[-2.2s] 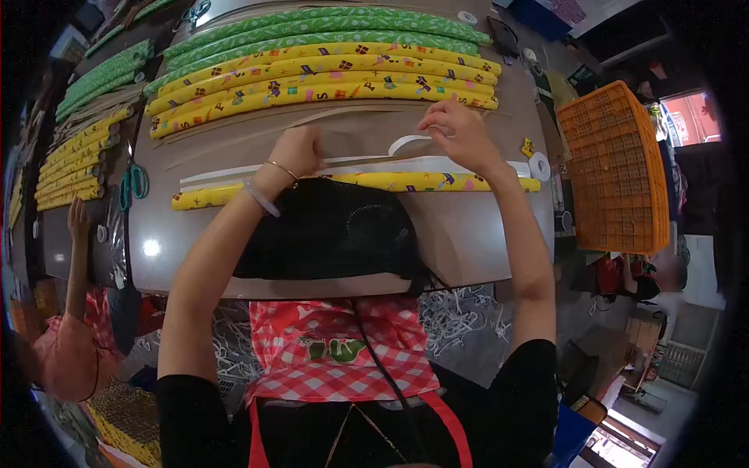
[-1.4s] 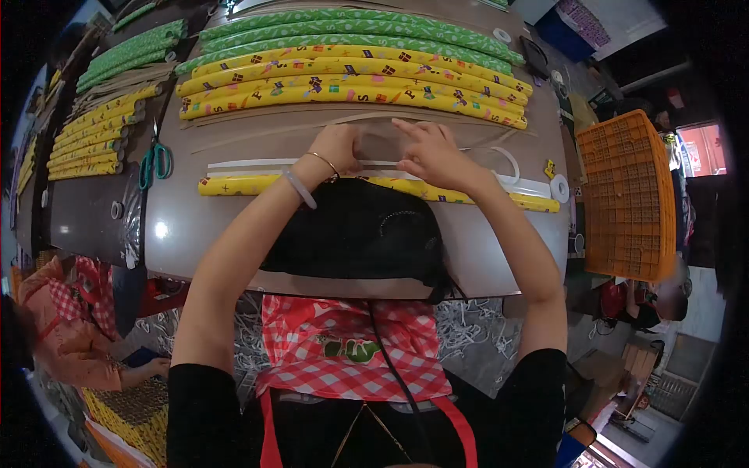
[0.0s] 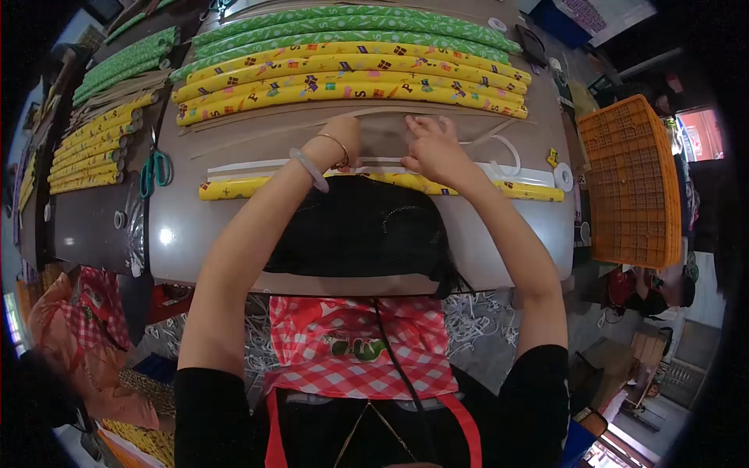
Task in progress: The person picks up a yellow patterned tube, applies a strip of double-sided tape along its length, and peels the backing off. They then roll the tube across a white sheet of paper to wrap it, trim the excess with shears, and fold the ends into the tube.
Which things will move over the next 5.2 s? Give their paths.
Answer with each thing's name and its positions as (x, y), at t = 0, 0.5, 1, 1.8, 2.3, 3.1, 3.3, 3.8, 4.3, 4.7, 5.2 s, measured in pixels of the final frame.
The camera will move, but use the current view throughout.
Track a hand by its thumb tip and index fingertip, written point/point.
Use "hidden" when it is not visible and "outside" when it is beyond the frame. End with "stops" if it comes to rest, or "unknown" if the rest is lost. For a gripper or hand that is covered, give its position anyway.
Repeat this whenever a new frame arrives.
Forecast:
left hand: (351, 161)/(347, 153) (355, 161)/(347, 131) (363, 155)/(358, 131) (343, 143)/(339, 139) (358, 163)/(373, 166) (329, 167)/(347, 169) (323, 164)/(342, 168) (369, 165)/(379, 168) (339, 162)/(353, 156) (390, 158)/(387, 146) (408, 157)/(405, 139)
right hand: (407, 165)/(418, 160) (407, 163)/(418, 157) (406, 165)/(416, 157) (406, 162)/(417, 157) (406, 160)/(409, 147) (410, 156)/(408, 149) (411, 154)/(408, 149) (403, 165)/(408, 148) (402, 164)/(406, 147) (405, 148)/(407, 149) (406, 153)/(405, 148)

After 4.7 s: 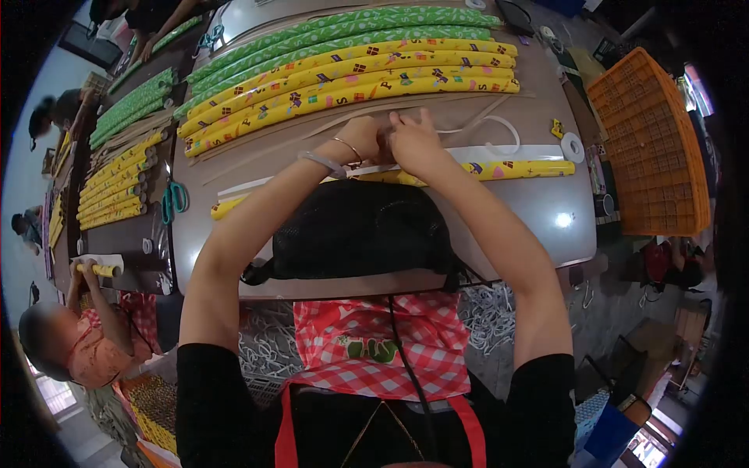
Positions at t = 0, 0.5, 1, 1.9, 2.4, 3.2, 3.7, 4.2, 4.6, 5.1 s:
white tape backing strip: (490, 117) (490, 117) (490, 117) (490, 117) (496, 124) (514, 128) (495, 109) (480, 88) stops
long brown paper strip: (377, 165) (384, 165) (381, 165) (384, 168) (388, 160) (403, 161) stops
left hand: (380, 157)/(377, 145) (399, 152)/(394, 135) (385, 150)/(376, 141) (393, 157)/(381, 132) (387, 167)/(379, 133) (386, 167)/(376, 143) stops
right hand: (394, 144)/(398, 145) (397, 148)/(397, 144) (400, 154)/(400, 150) (406, 153)/(414, 153) (419, 135)/(423, 131) (521, 130)/(521, 126) (517, 113)/(512, 106) (442, 157)/(446, 149) (459, 155)/(465, 150) (478, 152)/(489, 153)

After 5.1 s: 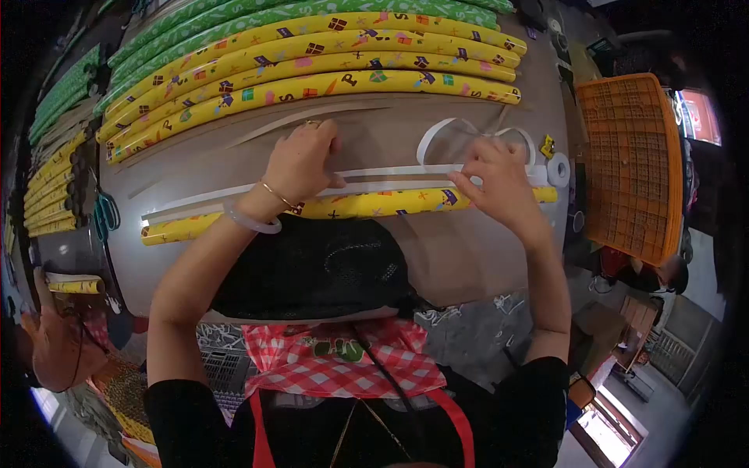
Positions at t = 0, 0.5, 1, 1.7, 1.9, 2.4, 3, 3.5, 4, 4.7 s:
long brown paper strip: (357, 179) (369, 178) (361, 179) (357, 179) (356, 179) (357, 179) (353, 178) (360, 179) (361, 179) (337, 180)
yellow patterned tube: (357, 205) (357, 205) (357, 205) (357, 205) (357, 205) (357, 205) (355, 203) (360, 203) (361, 203) (340, 206)
left hand: (336, 183)/(328, 150) (338, 183)/(331, 150) (337, 183)/(329, 149) (336, 182)/(330, 148) (337, 183)/(331, 149) (338, 182)/(331, 147) (336, 180)/(330, 148) (339, 183)/(331, 150) (336, 180)/(326, 150) (300, 164)/(309, 140)
right hand: (457, 181)/(470, 182) (517, 153)/(536, 154) (537, 177)/(552, 183) (529, 174)/(541, 180) (530, 175)/(541, 180) (374, 243)/(377, 213) (341, 226)/(357, 185) (367, 221)/(380, 184) (411, 210)/(418, 180) (405, 208)/(413, 178)

